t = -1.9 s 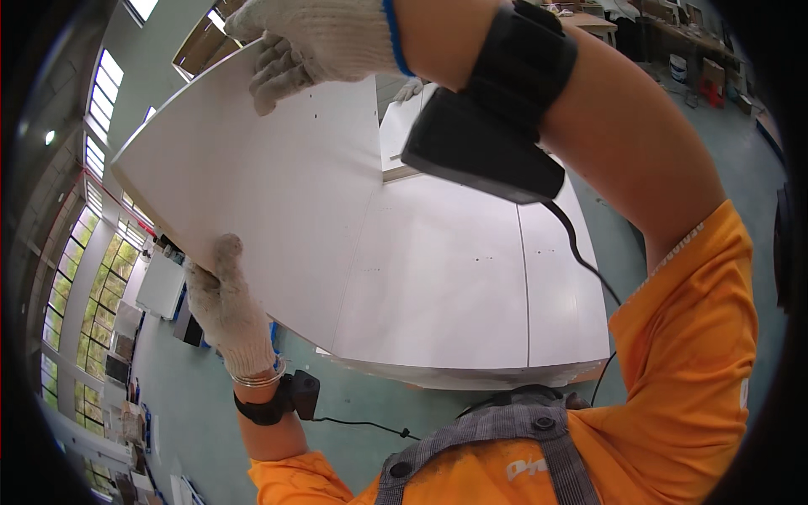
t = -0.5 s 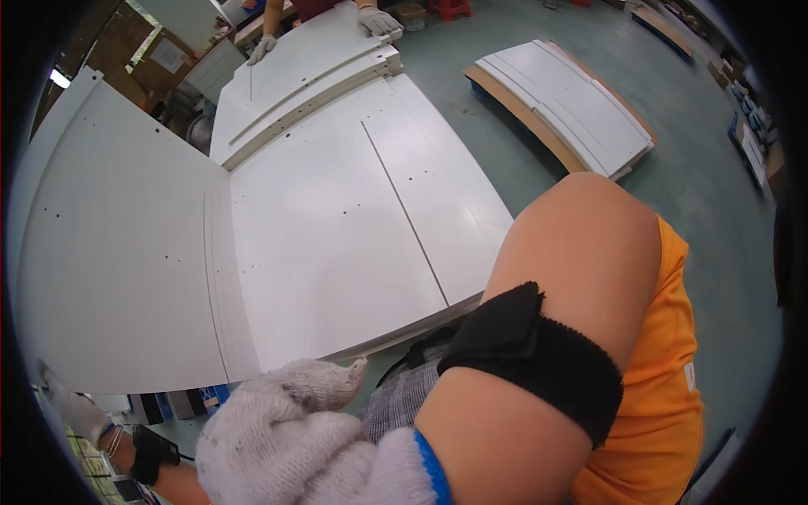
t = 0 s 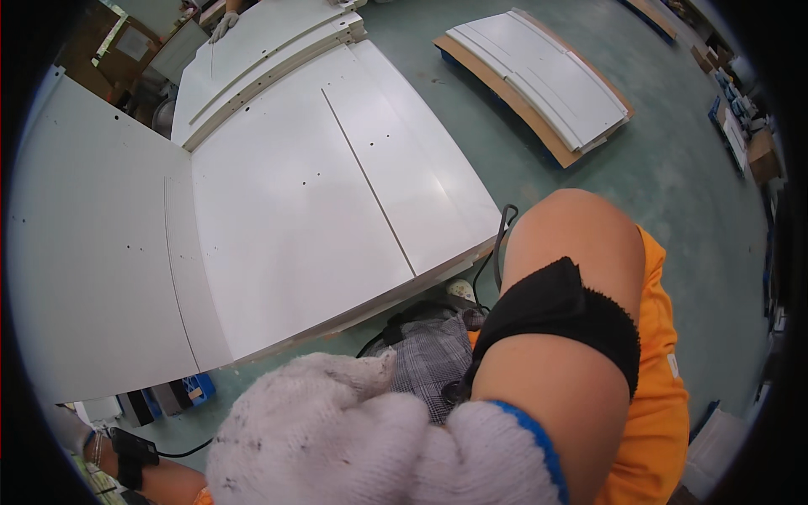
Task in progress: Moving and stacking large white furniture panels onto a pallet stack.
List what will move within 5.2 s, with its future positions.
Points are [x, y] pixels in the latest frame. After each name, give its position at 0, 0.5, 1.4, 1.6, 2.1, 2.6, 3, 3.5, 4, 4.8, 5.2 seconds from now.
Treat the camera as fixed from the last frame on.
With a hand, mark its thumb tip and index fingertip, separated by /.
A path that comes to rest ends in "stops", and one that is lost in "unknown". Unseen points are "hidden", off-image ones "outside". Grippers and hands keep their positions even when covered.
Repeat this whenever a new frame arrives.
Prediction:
large white furniture panel: hidden [99, 259] [59, 269] [55, 265] [49, 267] [25, 264] [132, 90] [276, 159] [293, 167] [200, 399] [377, 315]
right hand: outside/[376, 504] outside/[377, 502] [282, 353]/[288, 335] [239, 353]/[279, 313] [138, 346]/[149, 287] unknown

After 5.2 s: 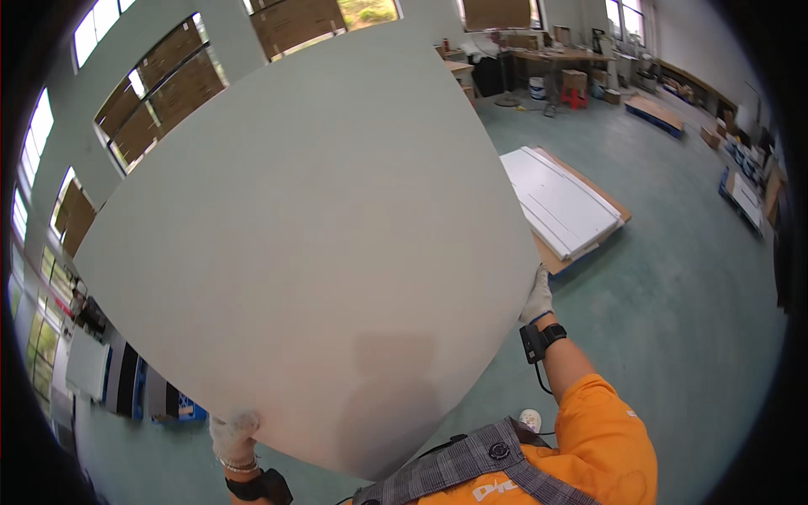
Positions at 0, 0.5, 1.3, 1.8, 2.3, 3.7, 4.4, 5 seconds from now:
large white furniture panel: [322, 240] [536, 235] [650, 265] [635, 237] [630, 213] [551, 227] [544, 218] [560, 206]
left hand: [255, 419]/[239, 396] [468, 341]/[462, 302] [584, 214]/[593, 206] [552, 185]/[560, 182] [552, 170]/[556, 167] [493, 210]/[482, 221] [492, 193]/[480, 200] [509, 179]/[502, 185]
right hand: [546, 264]/[521, 263] [629, 357]/[620, 352] [620, 427]/[629, 421] [639, 384]/[634, 386] [659, 309]/[652, 318] [609, 260]/[608, 279] [597, 251]/[598, 272] [590, 246]/[582, 259]

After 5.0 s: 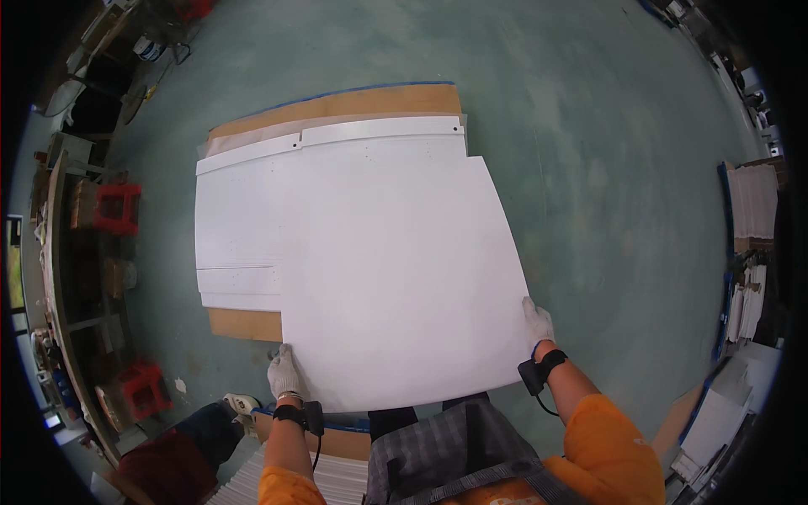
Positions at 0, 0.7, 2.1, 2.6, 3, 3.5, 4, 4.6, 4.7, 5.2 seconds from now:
large white furniture panel: [398, 271] [387, 236] [399, 228] [405, 227] [401, 229] [404, 223] [413, 218] stops
left hand: [285, 344]/[291, 360] [288, 281]/[287, 296] [306, 280]/[303, 287] [311, 281]/[303, 285] [309, 281]/[301, 287] [311, 279]/[301, 276] [319, 231]/[310, 218] [316, 242]/[312, 227] stops
right hand: [526, 299]/[522, 314] [488, 262]/[488, 277] [484, 271]/[493, 270] [488, 274]/[494, 273] [486, 274]/[487, 275] [443, 243]/[456, 224] [366, 241]/[376, 210] stops

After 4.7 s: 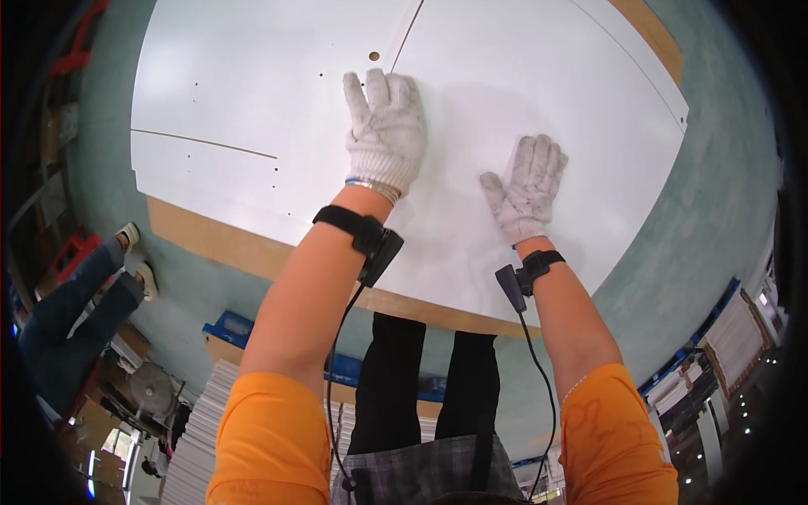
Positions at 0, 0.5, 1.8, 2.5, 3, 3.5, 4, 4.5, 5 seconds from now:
large white furniture panel: [530, 141] [531, 142] [513, 142] [510, 136] [483, 147] [496, 158] [495, 199] stops
left hand: [395, 124]/[398, 93] [394, 136]/[395, 104] [366, 95]/[343, 93] [371, 91]/[360, 101] [367, 213]/[341, 191] [325, 305]/[307, 293] [323, 316]/[313, 307] [347, 428]/[341, 420] outside
right hand: [482, 177]/[527, 140] [482, 178]/[527, 141] [487, 179]/[531, 142] [487, 179]/[525, 147] [496, 171]/[535, 139] [496, 188]/[523, 154] [495, 262]/[511, 239] [526, 320]/[536, 308] [505, 296]/[511, 303]

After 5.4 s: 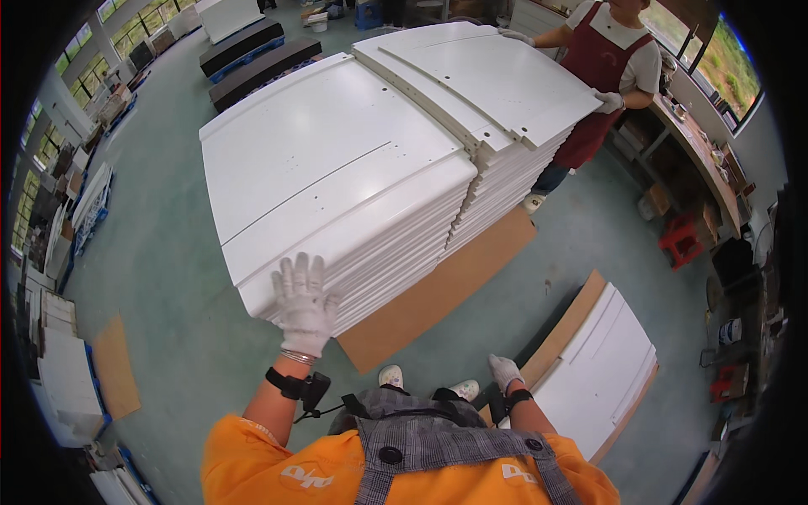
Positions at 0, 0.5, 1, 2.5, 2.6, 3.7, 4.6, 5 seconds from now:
left hand: [336, 293]/[317, 260] [274, 313]/[251, 290] [249, 343]/[224, 331] [162, 278]/[157, 264] [163, 270]/[159, 256] [240, 130]/[260, 117] [306, 98]/[327, 87] [325, 88]/[342, 78]
right hand: [489, 357]/[490, 362] [443, 222]/[445, 220] [348, 180]/[365, 153] [369, 190]/[395, 172] [369, 191]/[395, 173] [292, 275]/[325, 263] [296, 280]/[324, 275] [303, 290]/[330, 285]

